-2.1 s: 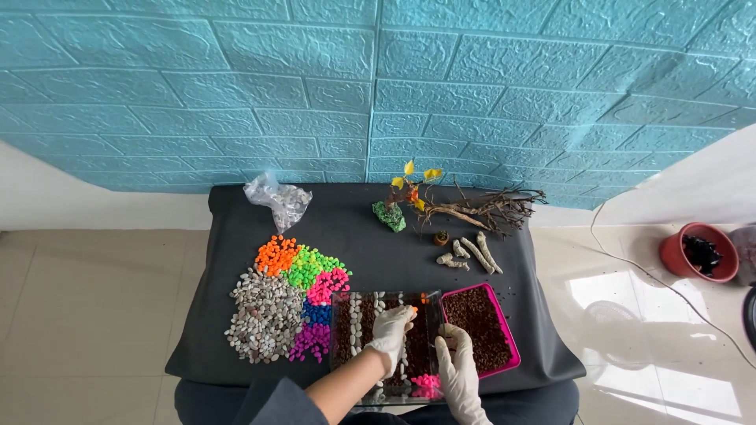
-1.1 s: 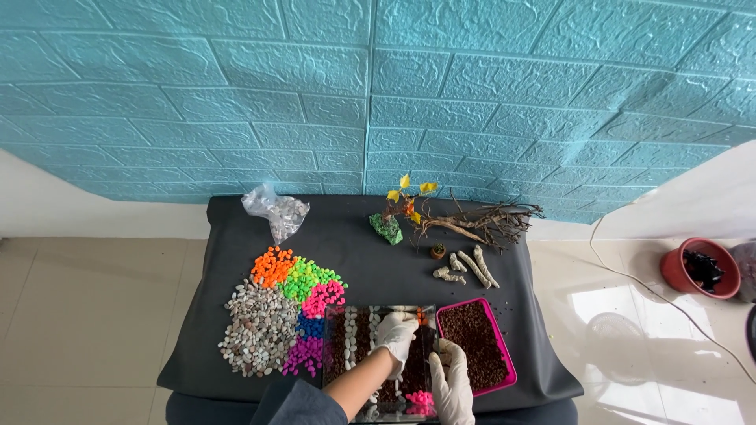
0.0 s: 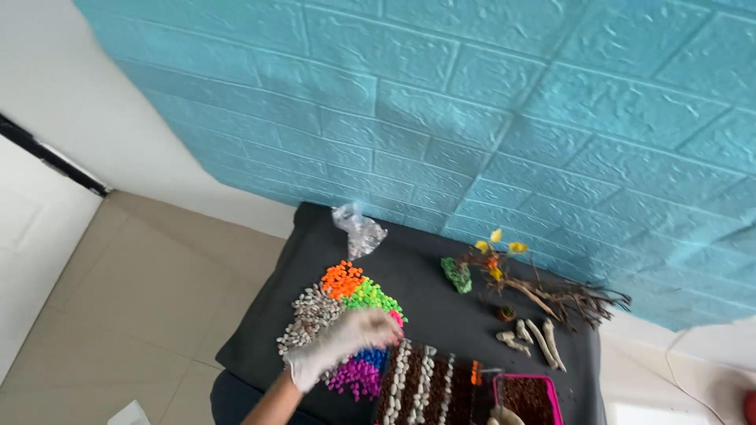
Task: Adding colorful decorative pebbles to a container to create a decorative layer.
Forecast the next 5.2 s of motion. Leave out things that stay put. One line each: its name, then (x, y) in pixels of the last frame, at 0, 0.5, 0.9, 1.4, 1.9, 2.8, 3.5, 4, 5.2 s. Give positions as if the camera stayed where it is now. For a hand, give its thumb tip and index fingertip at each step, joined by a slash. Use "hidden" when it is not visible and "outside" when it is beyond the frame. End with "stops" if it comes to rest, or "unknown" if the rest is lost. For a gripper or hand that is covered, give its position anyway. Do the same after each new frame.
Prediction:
handful of orange pebbles: hidden hidden hidden (337, 269) (351, 262) (463, 367) hidden hidden hidden
left hand: (392, 332)/(397, 332) (341, 263)/(341, 268) (340, 266)/(338, 270) (337, 274)/(339, 271) (349, 267)/(349, 259) (458, 364)/(456, 362) (453, 363)/(451, 359) (452, 361)/(453, 357) (319, 276)/(328, 259)

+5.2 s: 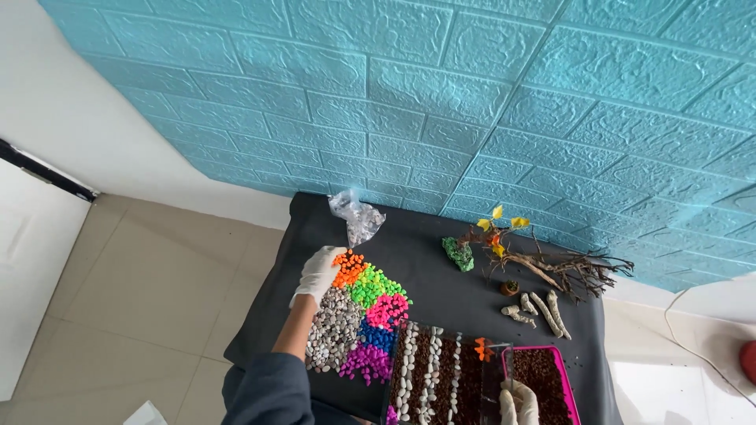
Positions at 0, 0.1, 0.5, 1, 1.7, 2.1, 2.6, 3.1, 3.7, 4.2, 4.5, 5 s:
handful of orange pebbles: hidden hidden hidden hidden (344, 249) (339, 255) hidden hidden (370, 254) (489, 382) (481, 354) (482, 349)
left hand: (335, 267)/(344, 250) (341, 272)/(350, 250) (344, 264)/(345, 257) (346, 256)/(346, 251) (341, 250)/(344, 244) (342, 260)/(342, 252) (342, 259)/(344, 253) (340, 260)/(339, 254) (368, 257)/(372, 248) (488, 385)/(492, 380) (480, 359)/(481, 355) (479, 352)/(478, 349)

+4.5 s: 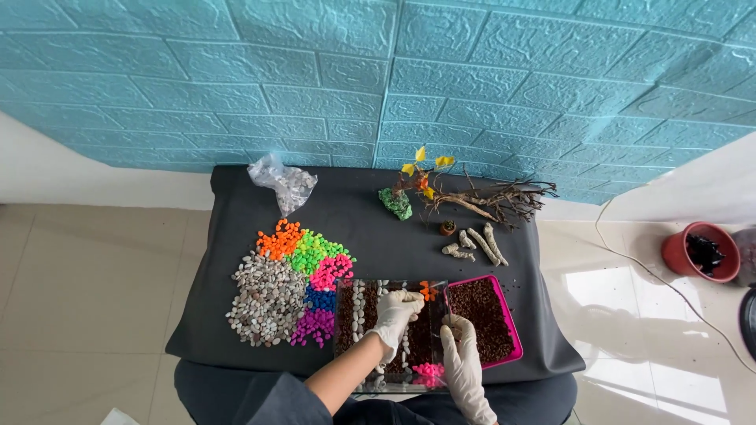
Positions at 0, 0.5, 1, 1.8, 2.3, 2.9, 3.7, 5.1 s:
left hand: (422, 304)/(423, 300) (425, 297)/(424, 294) (423, 298)/(423, 291) (422, 297)/(423, 287) (418, 304)/(415, 294) (416, 295)/(419, 290) (309, 273)/(316, 269) (284, 237)/(281, 234)

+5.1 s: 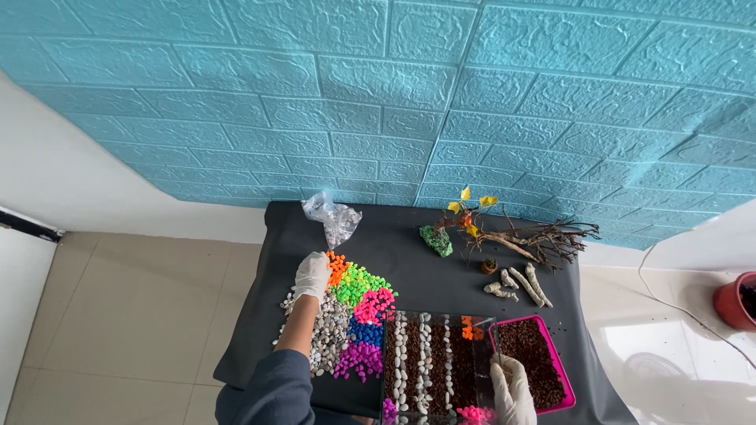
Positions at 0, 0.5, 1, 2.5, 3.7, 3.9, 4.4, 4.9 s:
handful of orange pebbles: hidden (335, 263) (467, 340) (467, 336) (465, 335) (468, 334) hidden hidden
left hand: (327, 266)/(323, 263) (343, 266)/(341, 259) (462, 341)/(466, 338) (466, 342)/(459, 323) (464, 336)/(459, 330) (465, 338)/(463, 333) (479, 359)/(484, 359) (324, 284)/(318, 283)

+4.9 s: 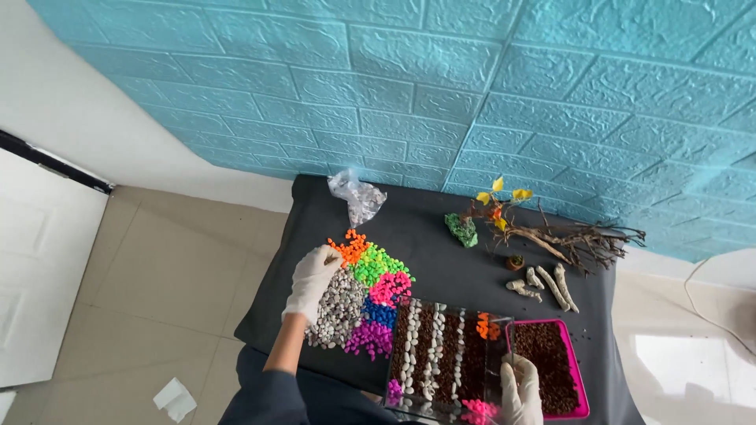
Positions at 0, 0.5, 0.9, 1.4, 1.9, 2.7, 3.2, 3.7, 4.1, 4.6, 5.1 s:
handful of orange pebbles: hidden hidden hidden hidden hidden (352, 238) (428, 285) (472, 326) (478, 327) (481, 325) (485, 329)
left hand: (339, 262)/(334, 260) (347, 246)/(345, 254) (346, 255)/(343, 253) (342, 257)/(342, 257) (344, 258)/(343, 257) (355, 240)/(352, 235) (424, 292)/(422, 281) (468, 325)/(469, 326) (474, 328)/(471, 327) (478, 326)/(476, 325) (483, 324)/(481, 322)

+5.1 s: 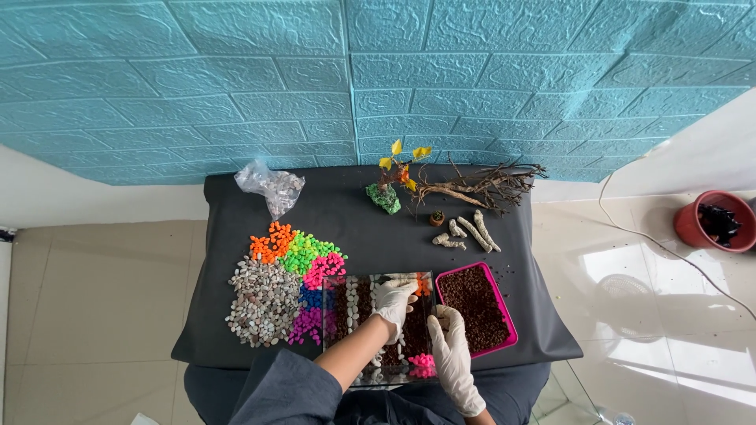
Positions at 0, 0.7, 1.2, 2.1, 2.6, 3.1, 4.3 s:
handful of orange pebbles: hidden hidden hidden (268, 236) (414, 287) (415, 285) hidden
left hand: (415, 282)/(414, 282) (280, 269)/(279, 259) (283, 245)/(287, 235) (270, 240)/(269, 231) (408, 290)/(409, 284) (413, 284)/(413, 286) (314, 349)/(319, 338)
right hand: (432, 323)/(436, 310) (432, 324)/(436, 310) (433, 320)/(436, 311) (431, 322)/(433, 311) (431, 321)/(434, 308) (430, 321)/(434, 308) (447, 310)/(447, 303)

